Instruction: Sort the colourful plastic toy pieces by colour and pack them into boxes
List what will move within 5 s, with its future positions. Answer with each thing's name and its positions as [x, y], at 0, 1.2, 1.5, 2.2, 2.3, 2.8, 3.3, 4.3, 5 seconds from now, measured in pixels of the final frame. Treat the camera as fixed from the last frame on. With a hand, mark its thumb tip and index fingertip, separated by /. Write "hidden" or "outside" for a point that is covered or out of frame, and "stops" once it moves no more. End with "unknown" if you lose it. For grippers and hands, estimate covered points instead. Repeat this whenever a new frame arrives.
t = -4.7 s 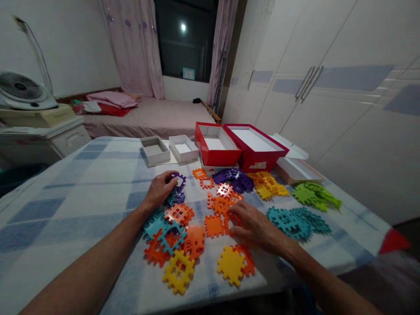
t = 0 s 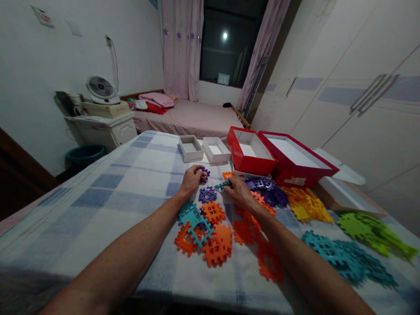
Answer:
purple open-frame toy piece: [203, 175] hidden hidden hidden hidden [207, 193] stops
teal open-frame toy piece: [223, 186] hidden hidden hidden hidden [232, 211] stops
bunch of teal toy pieces: [199, 228] [192, 208] [204, 198] [209, 209] [208, 203] [247, 186] [342, 235] [322, 237] hidden
orange window toy piece: [187, 239] [192, 223] [207, 210] [207, 220] [207, 220] [195, 232] stops
left hand: [204, 170]/[205, 168] [184, 155]/[193, 164] [186, 156]/[194, 164] [188, 157]/[195, 165] [188, 157]/[195, 166] [190, 158]/[196, 166] stops
right hand: [224, 186]/[225, 188] [187, 211]/[187, 201] [202, 194]/[203, 190] [205, 204]/[210, 202] [206, 201]/[212, 199] [253, 184]/[255, 184] [344, 226]/[345, 224] [210, 219]/[209, 206] [185, 212]/[188, 203]

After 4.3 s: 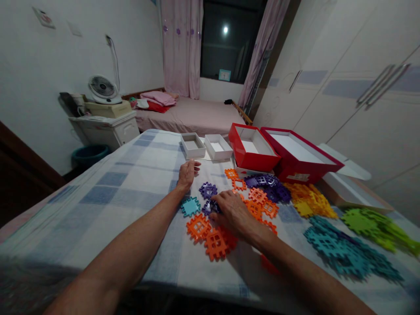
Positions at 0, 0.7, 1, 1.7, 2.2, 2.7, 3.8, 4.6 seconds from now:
purple window toy piece: [210, 207] [210, 207] [210, 207] [210, 207] [210, 207] [210, 207] [210, 207] [208, 195]
teal open-frame toy piece: [234, 207] [234, 207] [244, 206] [269, 204] hidden hidden hidden hidden
solid teal toy piece: [190, 207] [188, 205] [229, 199] [269, 203] [298, 223] stops
right hand: [212, 215]/[211, 203] [188, 209]/[190, 201] [228, 192]/[232, 200] [273, 206]/[265, 190] [350, 231]/[339, 222] [353, 242]/[342, 236] [231, 202]/[229, 191] [208, 193]/[210, 190]

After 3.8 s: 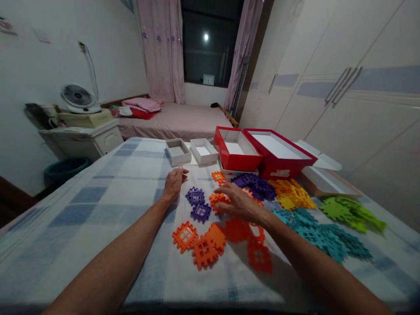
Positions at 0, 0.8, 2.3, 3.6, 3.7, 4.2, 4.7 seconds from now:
purple window toy piece: [201, 212] [196, 200] hidden hidden hidden hidden hidden
orange open-frame toy piece: [226, 186] [226, 186] [221, 186] [230, 196] [230, 196] hidden hidden
orange cut-out toy piece: [219, 177] [219, 177] [216, 177] [229, 191] [228, 191] [230, 189] [231, 186]
left hand: [184, 166]/[188, 173] [184, 166]/[189, 173] [185, 166]/[189, 174] [215, 189]/[215, 193] [213, 190]/[214, 193] [228, 198]/[232, 195] [236, 199]/[240, 194]
right hand: [217, 205]/[215, 194] [195, 198]/[197, 195] [215, 185]/[215, 179] [243, 197]/[244, 197] [247, 192]/[245, 196] [243, 195]/[242, 197] [246, 198]/[243, 194]

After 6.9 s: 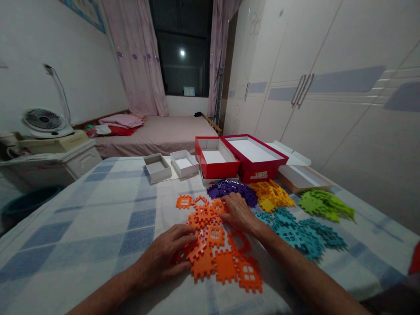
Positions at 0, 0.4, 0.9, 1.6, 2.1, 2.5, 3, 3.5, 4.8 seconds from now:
orange window toy piece: [164, 264] [164, 264] [164, 264] [167, 258] [162, 252] [191, 236] hidden hidden hidden
orange window toy piece: [249, 273] [249, 273] [249, 273] [249, 273] [249, 273] [248, 289] [217, 235] hidden hidden
orange arch-frame toy piece: [239, 242] [239, 242] [239, 242] [239, 242] [239, 242] [239, 242] [239, 242] [245, 262] [225, 247]
solid orange toy piece: [226, 266] [226, 266] [226, 266] [226, 266] [226, 266] [226, 266] [226, 266] [226, 266] [207, 239]
bunch of orange toy pieces: [198, 253] [197, 260] [197, 260] [197, 260] [197, 260] [197, 260] [202, 264] [205, 264] [200, 261]
left hand: [188, 262]/[201, 240] [187, 209]/[188, 198] [190, 207]/[194, 196] [171, 267]/[178, 232] [167, 259]/[175, 236] [195, 248]/[203, 220] [198, 273]/[207, 265] [202, 272]/[206, 271] [196, 223]/[202, 214]
right hand: [223, 213]/[222, 204] [222, 212]/[221, 209] [234, 222]/[229, 209] [239, 215]/[233, 213] [243, 274]/[232, 240] [259, 306]/[244, 278] [228, 250]/[224, 223] [252, 268]/[243, 247] [221, 257]/[221, 233]

